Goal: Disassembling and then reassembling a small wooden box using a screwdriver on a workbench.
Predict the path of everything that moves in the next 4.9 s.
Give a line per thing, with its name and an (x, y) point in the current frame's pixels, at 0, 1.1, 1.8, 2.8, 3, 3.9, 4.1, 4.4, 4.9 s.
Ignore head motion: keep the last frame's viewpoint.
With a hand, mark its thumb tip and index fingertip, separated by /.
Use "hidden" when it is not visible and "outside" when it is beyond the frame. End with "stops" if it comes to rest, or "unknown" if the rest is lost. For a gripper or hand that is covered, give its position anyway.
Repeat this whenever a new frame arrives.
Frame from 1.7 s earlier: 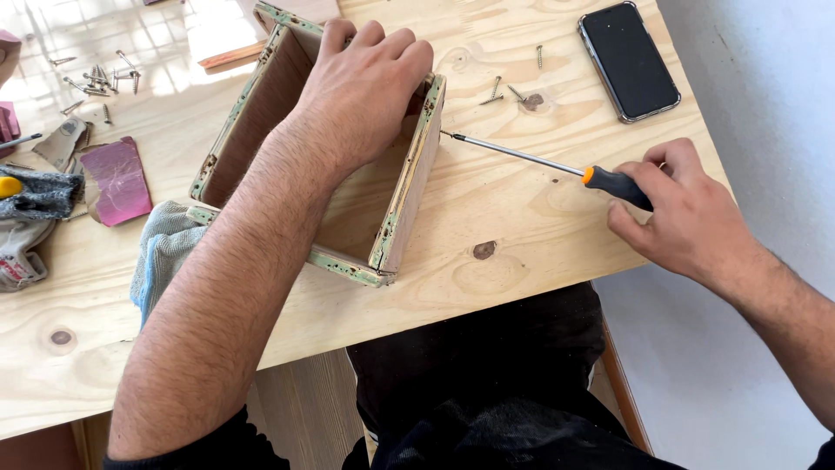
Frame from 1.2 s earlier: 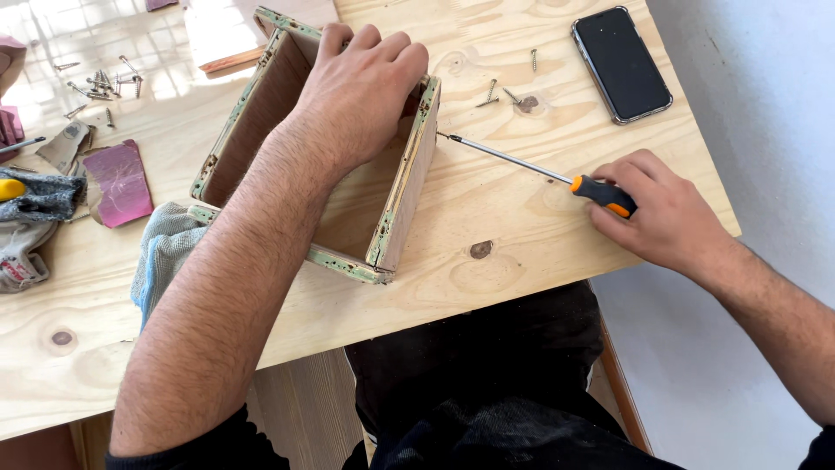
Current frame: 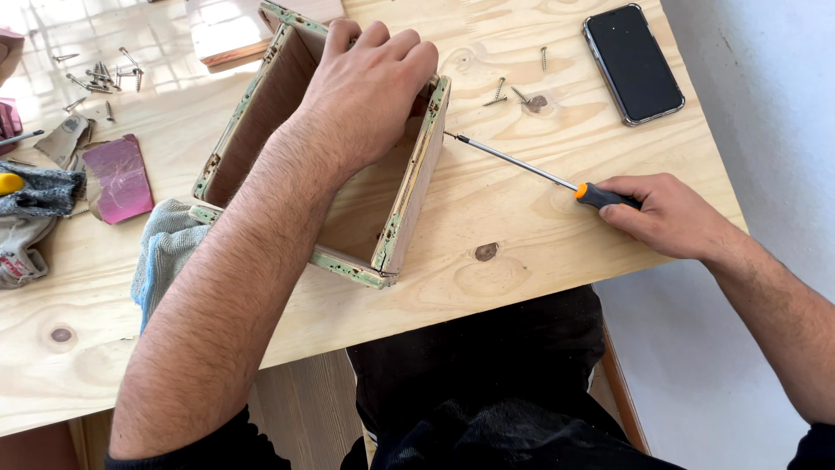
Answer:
screwdriver with black and orange handle: (581, 192) (585, 178) (587, 172) (589, 167) (591, 164) (591, 165) (592, 165) (600, 146) (587, 168)
right hand: (609, 210)/(583, 204) (611, 202)/(613, 173) (614, 197)/(631, 171) (630, 190)/(644, 167) (628, 193)/(640, 158) (618, 184)/(626, 159) (615, 175)/(638, 160) (619, 156)/(621, 143) (594, 185)/(606, 168)

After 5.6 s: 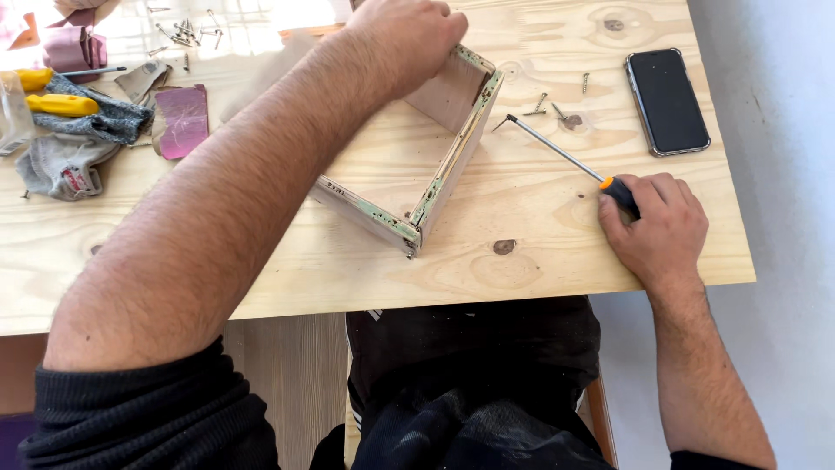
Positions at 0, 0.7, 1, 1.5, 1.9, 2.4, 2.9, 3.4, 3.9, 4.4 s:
small wooden box frame with green edges: (411, 150) (407, 144) (407, 143) (404, 131) (399, 136) (393, 149) (366, 167) (357, 167) (354, 173) (355, 184)
left hand: (420, 58)/(443, 45) (372, 40)/(394, 27) unknown
right hand: (609, 195)/(621, 182) (613, 195)/(624, 181) (615, 192)/(627, 175) (589, 152)/(595, 128) (451, 69)/(434, 25) (481, 89)/(459, 64) (480, 179)/(432, 122) (452, 193)/(456, 189) (460, 218)/(462, 217) (449, 257)/(465, 230)

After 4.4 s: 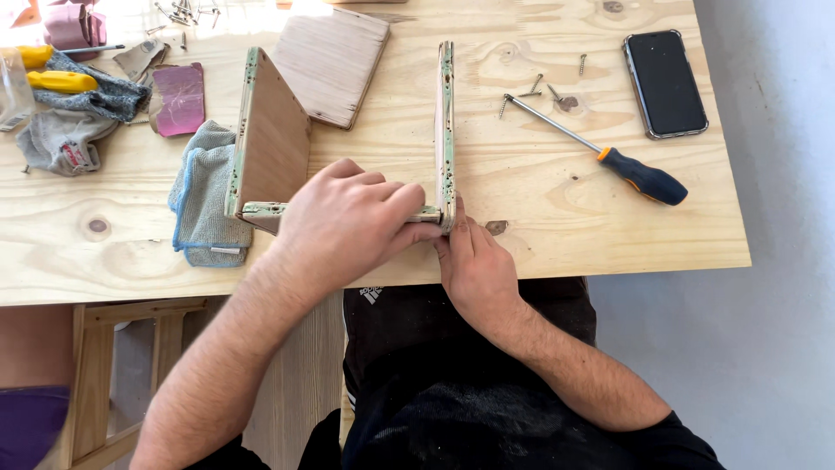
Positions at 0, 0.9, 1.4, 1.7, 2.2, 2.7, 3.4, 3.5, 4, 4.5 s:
small metal screw: (504, 107) (504, 107) (504, 107) (504, 107) (504, 107) (504, 107) (490, 160) (485, 199) (466, 224) (457, 228)
left hand: (439, 234)/(403, 211) (452, 237)/(415, 214) (472, 230)/(413, 204) (470, 231)/(461, 154) (469, 229)/(461, 156) (466, 230)/(460, 158) (465, 229)/(458, 160) (465, 231)/(457, 160) (468, 228)/(456, 160) (468, 224)/(456, 160)
right hand: (434, 234)/(450, 207) (434, 235)/(449, 210) (440, 235)/(457, 199) (439, 235)/(457, 200) (434, 262)/(458, 199) (528, 114)/(528, 103) (499, 163)/(491, 166) (491, 201)/(483, 199) (465, 231)/(470, 216) (460, 224)/(464, 230)

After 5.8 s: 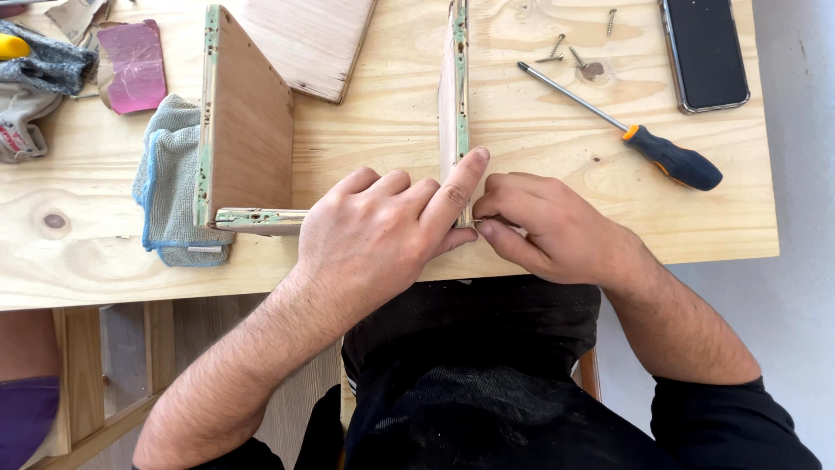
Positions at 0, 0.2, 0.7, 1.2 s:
right hand: (483, 231)/(483, 227) (483, 219)/(494, 244) (483, 223)/(497, 244) (483, 222)/(504, 237)

